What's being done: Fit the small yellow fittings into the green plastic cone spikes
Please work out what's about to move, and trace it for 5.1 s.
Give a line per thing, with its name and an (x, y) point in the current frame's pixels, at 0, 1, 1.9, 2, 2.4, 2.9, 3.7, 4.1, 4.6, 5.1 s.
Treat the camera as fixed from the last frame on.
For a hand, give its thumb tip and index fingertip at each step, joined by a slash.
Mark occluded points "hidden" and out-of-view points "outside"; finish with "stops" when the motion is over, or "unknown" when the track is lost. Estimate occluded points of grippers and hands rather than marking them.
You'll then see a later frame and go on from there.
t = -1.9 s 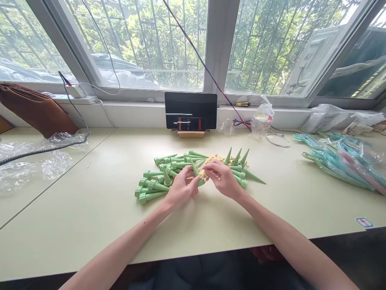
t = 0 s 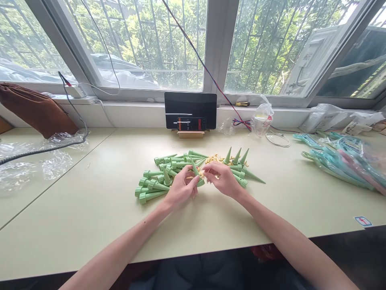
right hand: (204, 173)/(202, 172) (204, 173)/(203, 173) (206, 172)/(205, 174) (206, 172)/(204, 174) (206, 173)/(204, 174) (207, 173)/(204, 175) (205, 171)/(205, 177) (205, 172)/(208, 181) stops

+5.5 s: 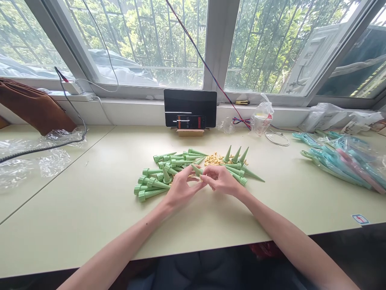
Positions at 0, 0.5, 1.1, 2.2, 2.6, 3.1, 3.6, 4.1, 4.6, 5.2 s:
left hand: (207, 181)/(204, 169) (206, 179)/(203, 170) (205, 179)/(202, 169) (205, 179)/(201, 170) (205, 179)/(202, 170) (206, 179)/(203, 169) (207, 179)/(203, 169) (205, 179)/(201, 170) (204, 179)/(200, 170) (201, 174)/(200, 167)
right hand: (201, 177)/(204, 182) (200, 177)/(203, 172) (200, 176)/(202, 169) (202, 175)/(204, 169) (202, 175)/(204, 169) (202, 173)/(204, 167) (203, 172)/(204, 166) (202, 173)/(204, 167) (200, 178)/(204, 176) (205, 167)/(205, 168)

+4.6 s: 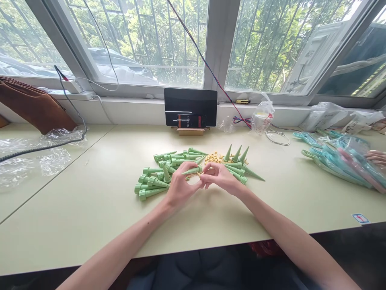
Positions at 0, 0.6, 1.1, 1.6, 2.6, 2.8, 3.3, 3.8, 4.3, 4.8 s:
green plastic cone spike: (193, 171) (197, 169) (197, 162) (197, 165) (196, 162) (196, 163) (197, 164) (200, 166) (202, 169) (201, 165)
small yellow fitting: (199, 175) (203, 170) (202, 171) (203, 171) (203, 168) (202, 169) (202, 170) (205, 169) stops
right hand: (200, 177)/(205, 175) (205, 166)/(206, 167) (203, 169)/(204, 172) (203, 171)/(207, 176) (204, 168)/(205, 171) (203, 169)/(203, 169) (203, 170)/(205, 175) (206, 167)/(210, 177) (207, 168)/(216, 177) (205, 166)/(206, 173)

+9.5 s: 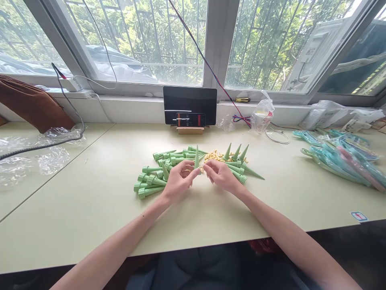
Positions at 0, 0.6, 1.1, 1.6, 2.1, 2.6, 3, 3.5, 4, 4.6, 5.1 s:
green plastic cone spike: (197, 160) (199, 163) (202, 167) (204, 166) (203, 173) (205, 179) (204, 178) (207, 175) (207, 168) (202, 171) (205, 175)
small yellow fitting: (202, 168) (203, 169) (207, 168) (209, 164) (206, 166) (207, 168) (207, 167) (210, 165) (212, 163) (206, 168) (206, 167)
left hand: (202, 171)/(197, 167) (203, 172)/(199, 169) (204, 176)/(202, 169) (201, 168)/(199, 165) (203, 171)/(201, 170) (204, 178)/(201, 171) (203, 179)/(205, 173) (202, 180)/(207, 171) (199, 167)/(198, 175) (206, 177)/(202, 185) (203, 181)/(204, 179)
right hand: (204, 166)/(206, 173) (204, 168)/(209, 175) (207, 164)/(214, 176) (210, 161)/(215, 173) (208, 166)/(217, 175) (208, 165)/(216, 175) (207, 165)/(215, 177) (206, 167)/(216, 178) (211, 159)/(218, 172) (206, 166)/(217, 175) (204, 168)/(214, 177)

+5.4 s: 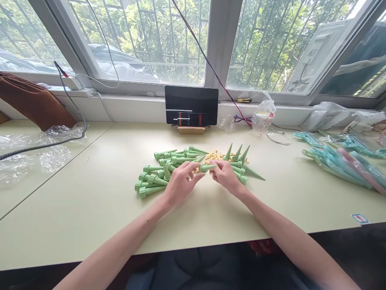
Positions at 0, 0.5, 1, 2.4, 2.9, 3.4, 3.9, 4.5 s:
green plastic cone spike: (206, 168) (204, 173) (205, 178) (203, 173) (204, 175) (206, 170) (205, 179) (208, 174)
left hand: (203, 173)/(203, 168) (205, 172)/(201, 185) (206, 180)/(201, 178) (206, 175)/(203, 186) (202, 179)/(208, 173) (202, 169)/(202, 170) (207, 177)/(203, 179) (200, 178)/(209, 168)

